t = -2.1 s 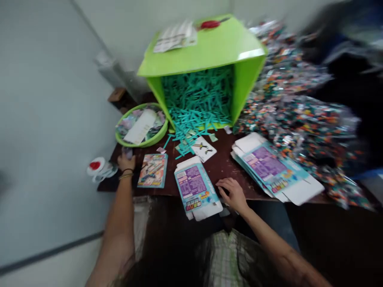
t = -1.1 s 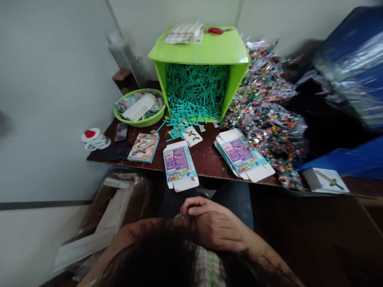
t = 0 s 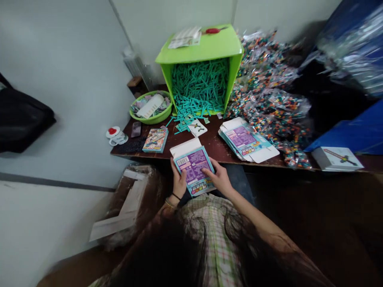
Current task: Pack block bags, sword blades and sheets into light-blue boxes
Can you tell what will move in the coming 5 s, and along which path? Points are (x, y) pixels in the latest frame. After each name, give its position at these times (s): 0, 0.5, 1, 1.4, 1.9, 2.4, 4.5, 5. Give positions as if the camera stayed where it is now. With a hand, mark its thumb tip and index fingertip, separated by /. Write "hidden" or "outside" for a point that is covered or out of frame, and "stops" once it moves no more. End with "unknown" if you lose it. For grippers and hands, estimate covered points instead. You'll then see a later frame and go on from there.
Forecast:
light-blue printed box: (194, 168) (198, 175) (196, 168) (204, 175) (207, 177) (207, 179) (208, 140) (208, 140)
white mug: (118, 138) (118, 138) (118, 138) (118, 138) (118, 138) (118, 138) (123, 133) (145, 124)
white lid with red knob: (113, 132) (113, 132) (113, 132) (113, 132) (113, 132) (113, 132) (112, 124) (135, 112)
left hand: (185, 168)/(177, 158) (186, 156)/(185, 150) (188, 149)/(186, 146) (191, 152)/(190, 148) (195, 155)/(199, 153) (187, 155)/(195, 156) (110, 139)/(108, 136) (126, 123)/(126, 124)
right hand: (201, 168)/(202, 158) (208, 178)/(209, 165) (204, 159)/(206, 149) (213, 148)/(209, 159) (203, 153)/(199, 155) (201, 158)/(196, 160) unknown

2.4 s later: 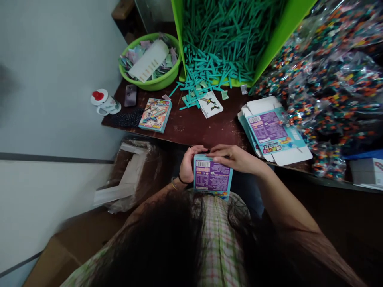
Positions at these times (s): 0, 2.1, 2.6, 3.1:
light-blue printed box: (212, 175) (222, 127) stops
white mug: (108, 105) (110, 103) (137, 96) (166, 107)
white lid with red knob: (99, 96) (90, 89) (119, 75) (151, 71)
left hand: (193, 147)/(203, 149) (90, 111)/(86, 108) (104, 94)/(102, 95) (112, 88)/(131, 101)

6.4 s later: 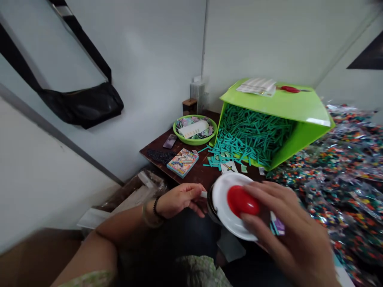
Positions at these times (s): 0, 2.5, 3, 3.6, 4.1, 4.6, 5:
light-blue printed box: hidden (222, 191) (215, 197) (206, 182) (211, 178) (210, 177) (214, 179)
white mug: (215, 207) (159, 140) stops
white lid with red knob: (239, 204) (157, 133) stops
white sword picture sheet: (229, 168) (229, 168) (229, 168) (229, 168) (232, 175) (233, 175) (250, 190)
left hand: (203, 189)/(206, 200) (222, 220)/(221, 203) (206, 196)/(206, 194) (213, 199)/(219, 197) (204, 175)/(203, 173) (203, 179)/(205, 175) (224, 205)/(224, 190)
right hand: (239, 207)/(233, 183) (216, 225)/(217, 204) (227, 218)/(221, 213) (228, 182)/(227, 176) (226, 181)/(228, 174) (230, 181)/(226, 179) (249, 192)/(243, 186)

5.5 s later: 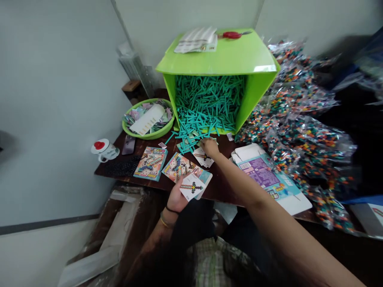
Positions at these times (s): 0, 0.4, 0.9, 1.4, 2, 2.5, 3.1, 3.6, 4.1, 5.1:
light-blue printed box: (183, 171) (183, 172) (182, 172) (183, 172) (188, 178) (186, 179) (182, 172) stops
white sword picture sheet: (192, 187) (189, 186) (200, 186) (220, 194) (198, 187) hidden hidden hidden hidden hidden
small green packet: (202, 143) (198, 142) (204, 192) (226, 187) hidden hidden hidden hidden hidden hidden
bag of colorful blocks: hidden hidden hidden hidden hidden (293, 156) (213, 184) (220, 198) (221, 207) (213, 191)
left hand: (184, 175)/(191, 172) (185, 178)/(189, 172) (190, 180)/(194, 173) (187, 184)/(191, 176) (188, 189)/(190, 176) (202, 197)/(203, 188) (207, 176)/(208, 177) unknown
right hand: (200, 142)/(200, 144) (197, 140)/(197, 143) (210, 190)/(211, 193) (227, 187)/(227, 188) (195, 176)/(194, 169) (259, 161)/(270, 151) (215, 194)/(215, 178) (222, 196)/(216, 201) (371, 154)/(362, 151) (210, 205)/(209, 199)

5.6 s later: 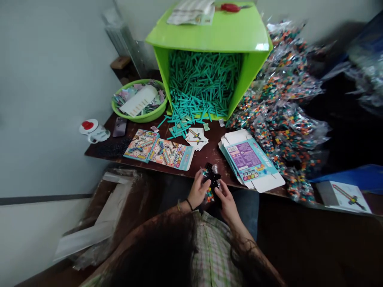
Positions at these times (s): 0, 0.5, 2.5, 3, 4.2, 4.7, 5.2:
light-blue printed box: (172, 155) (172, 155) (166, 157) (191, 177) (194, 176) (193, 176) (205, 162)
bag of colorful blocks: (208, 188) (201, 184) (210, 181) (210, 192) hidden hidden hidden
black sword-shaped plate: (213, 177) (199, 173) (212, 166) (215, 172) hidden hidden hidden
teal plastic tool: hidden hidden (207, 170) (209, 180) (216, 184) hidden hidden
left hand: (211, 180)/(209, 173) (202, 176)/(201, 169) (152, 158)/(156, 162) (183, 186)/(186, 172) (203, 197)/(211, 185) (185, 188)/(194, 175) (196, 173)/(191, 155)
right hand: (214, 187)/(215, 178) (206, 178)/(205, 169) (215, 177)/(212, 169) (219, 187)/(215, 176) (213, 184)/(214, 167) (196, 173)/(198, 156) (217, 153)/(215, 143)

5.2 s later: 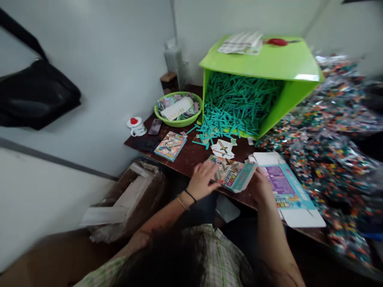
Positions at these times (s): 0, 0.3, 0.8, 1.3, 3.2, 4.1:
light-blue printed box: (232, 173) (227, 179) stops
light-blue printed box: (171, 145) (174, 144) (176, 162) (190, 200) (192, 200) (191, 194)
left hand: (220, 182)/(217, 163) (175, 153)/(164, 141) (179, 174)/(171, 159) (174, 199)/(184, 197) unknown
right hand: (246, 167)/(244, 157) (247, 173)/(250, 164) (204, 188)/(200, 182) (199, 190)/(197, 176) (198, 192)/(189, 187) unknown

